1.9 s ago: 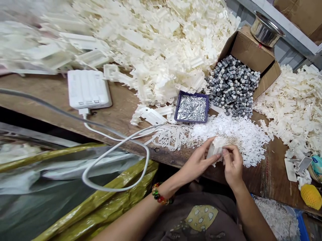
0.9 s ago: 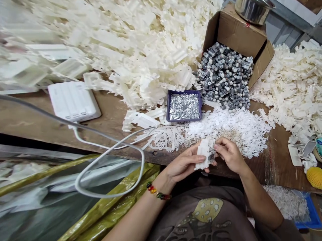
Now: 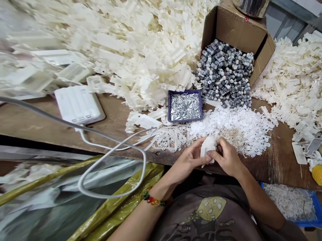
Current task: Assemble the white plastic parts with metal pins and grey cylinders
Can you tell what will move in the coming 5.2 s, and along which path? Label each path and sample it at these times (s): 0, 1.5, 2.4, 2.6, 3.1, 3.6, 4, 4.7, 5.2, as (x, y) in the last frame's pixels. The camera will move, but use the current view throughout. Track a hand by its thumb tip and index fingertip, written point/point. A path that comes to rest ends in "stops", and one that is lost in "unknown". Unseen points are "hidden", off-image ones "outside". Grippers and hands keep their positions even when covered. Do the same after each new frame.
white plastic base plate: (147, 122) (136, 121) (191, 158) (198, 159) (201, 156) (203, 158) (203, 157) (202, 157) (201, 160)
metal pins: hidden hidden hidden (187, 112) (205, 144) (206, 147) (207, 147) (208, 147) hidden
left hand: (214, 158)/(214, 141) (129, 193)/(137, 181) (197, 153)/(201, 149) (202, 154)/(205, 147) (206, 154)/(207, 147) (207, 155)/(205, 153) (207, 154)/(207, 151) (206, 154)/(204, 153) (204, 159)/(204, 151)
right hand: (209, 151)/(215, 151) (143, 119)/(149, 121) (184, 109)/(184, 111) (186, 107)/(186, 109) (206, 144)/(207, 147) (207, 147)/(207, 150) (208, 145)/(210, 149) (208, 147)/(209, 151) (208, 140)/(207, 142)

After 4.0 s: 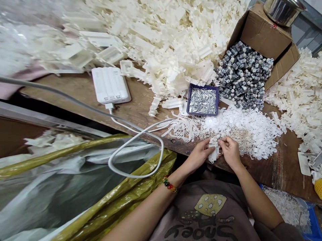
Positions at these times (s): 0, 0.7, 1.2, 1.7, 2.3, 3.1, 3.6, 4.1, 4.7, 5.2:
white plastic base plate: (213, 151) (213, 150) (211, 153) (211, 151) (221, 153) (222, 151) (223, 153) (231, 153) (223, 144) (220, 138)
small white plastic lever: hidden hidden hidden hidden (232, 120) (226, 143) hidden hidden hidden hidden
small white plastic ring piece: hidden hidden hidden hidden hidden hidden (251, 137) (238, 144) (226, 132) (219, 128)
left hand: (218, 149)/(217, 146) (218, 148)/(215, 147) (215, 153)/(215, 145) (216, 152)/(215, 145) (225, 153)/(225, 145) (226, 151)/(227, 143) (228, 152)/(227, 146) (234, 154)/(236, 142) (225, 144)/(226, 132) (224, 139)/(224, 127)
right hand: (219, 140)/(220, 145) (219, 142)/(219, 147) (219, 136)/(218, 137) (217, 145)/(217, 146) (233, 119)/(234, 121) (228, 146)/(224, 148) (248, 137)/(246, 140) (239, 144)/(238, 145) (226, 133)/(228, 134) (241, 106)/(237, 105)

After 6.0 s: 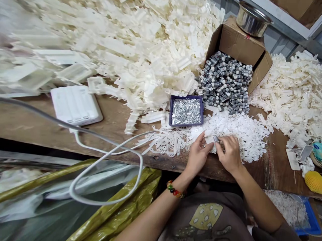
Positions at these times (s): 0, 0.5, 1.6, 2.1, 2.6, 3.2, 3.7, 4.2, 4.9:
white plastic base plate: (210, 141) (217, 151) (211, 149) (210, 151) (207, 154) (205, 160) (203, 162) (199, 159) (198, 155)
white plastic cover: hidden hidden (216, 147) (214, 149) (209, 152) (208, 159) (206, 161) (200, 157) (200, 154)
left hand: (216, 142)/(211, 130) (223, 150)/(221, 143) (214, 150)/(212, 135) (210, 151)/(212, 137) (212, 156)/(211, 140) (209, 166)/(213, 145) (206, 167)/(210, 147) (199, 171)/(203, 149) (201, 164)/(202, 145)

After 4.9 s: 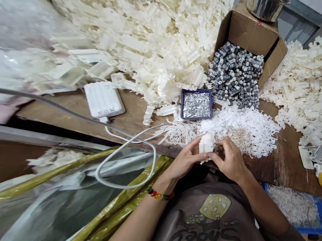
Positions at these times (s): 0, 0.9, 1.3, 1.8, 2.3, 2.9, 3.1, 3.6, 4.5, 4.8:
white plastic base plate: (207, 147) (160, 153) (171, 153) (159, 154) (110, 172) hidden hidden hidden hidden hidden
white plastic base plate: (148, 114) (148, 114) (148, 114) (148, 114) (148, 119) (185, 141) (191, 147) (208, 154) stops
white plastic cover: (208, 145) (162, 151) (173, 151) (161, 154) hidden hidden hidden hidden hidden hidden
metal pins: hidden hidden hidden hidden hidden hidden hidden hidden (198, 105) (209, 139)
left hand: (209, 154)/(210, 137) (163, 161)/(161, 136) (176, 160)/(171, 139) (160, 156)/(166, 142) (121, 181)/(111, 166) (183, 145)/(181, 130) (189, 147)/(190, 139) (210, 151)/(212, 146) (213, 152)/(214, 149) (213, 152)/(214, 147)
right hand: (210, 152)/(215, 148) (172, 150)/(171, 145) (182, 151)/(178, 148) (175, 146)/(171, 147) (150, 119)/(138, 122) (181, 136)/(181, 135) (194, 112)/(195, 115) (195, 106)/(196, 107) (198, 105)/(196, 107) (208, 135)/(209, 137)

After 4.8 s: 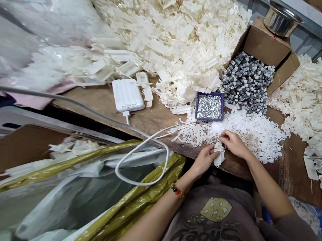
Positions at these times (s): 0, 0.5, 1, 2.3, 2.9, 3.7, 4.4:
white plastic base plate: (219, 154) (221, 153) (219, 154) (220, 158) (228, 160) (231, 159) (232, 152)
small white plastic lever: hidden hidden hidden hidden hidden (247, 131) (233, 145)
left hand: (223, 152)/(223, 148) (224, 152)/(225, 147) (223, 152)/(223, 148) (223, 156)/(224, 151) (231, 160)/(230, 152) (233, 160)/(233, 150) (235, 152)/(235, 145)
right hand: (220, 135)/(220, 137) (225, 141)/(224, 143) (222, 143)/(220, 144) (226, 150)/(224, 152) (240, 136)/(239, 137) (243, 133)/(242, 137) (234, 147)/(231, 150)

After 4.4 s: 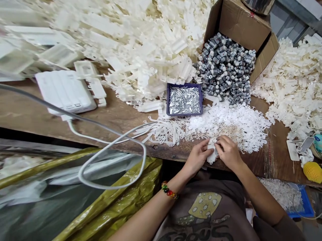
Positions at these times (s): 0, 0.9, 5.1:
white plastic base plate: (212, 151) (239, 166) (194, 150)
left hand: (217, 150)/(218, 141) (244, 167)/(247, 156) (202, 150)/(201, 140)
right hand: (216, 143)/(213, 147) (250, 146)/(249, 148) (203, 139)/(207, 129)

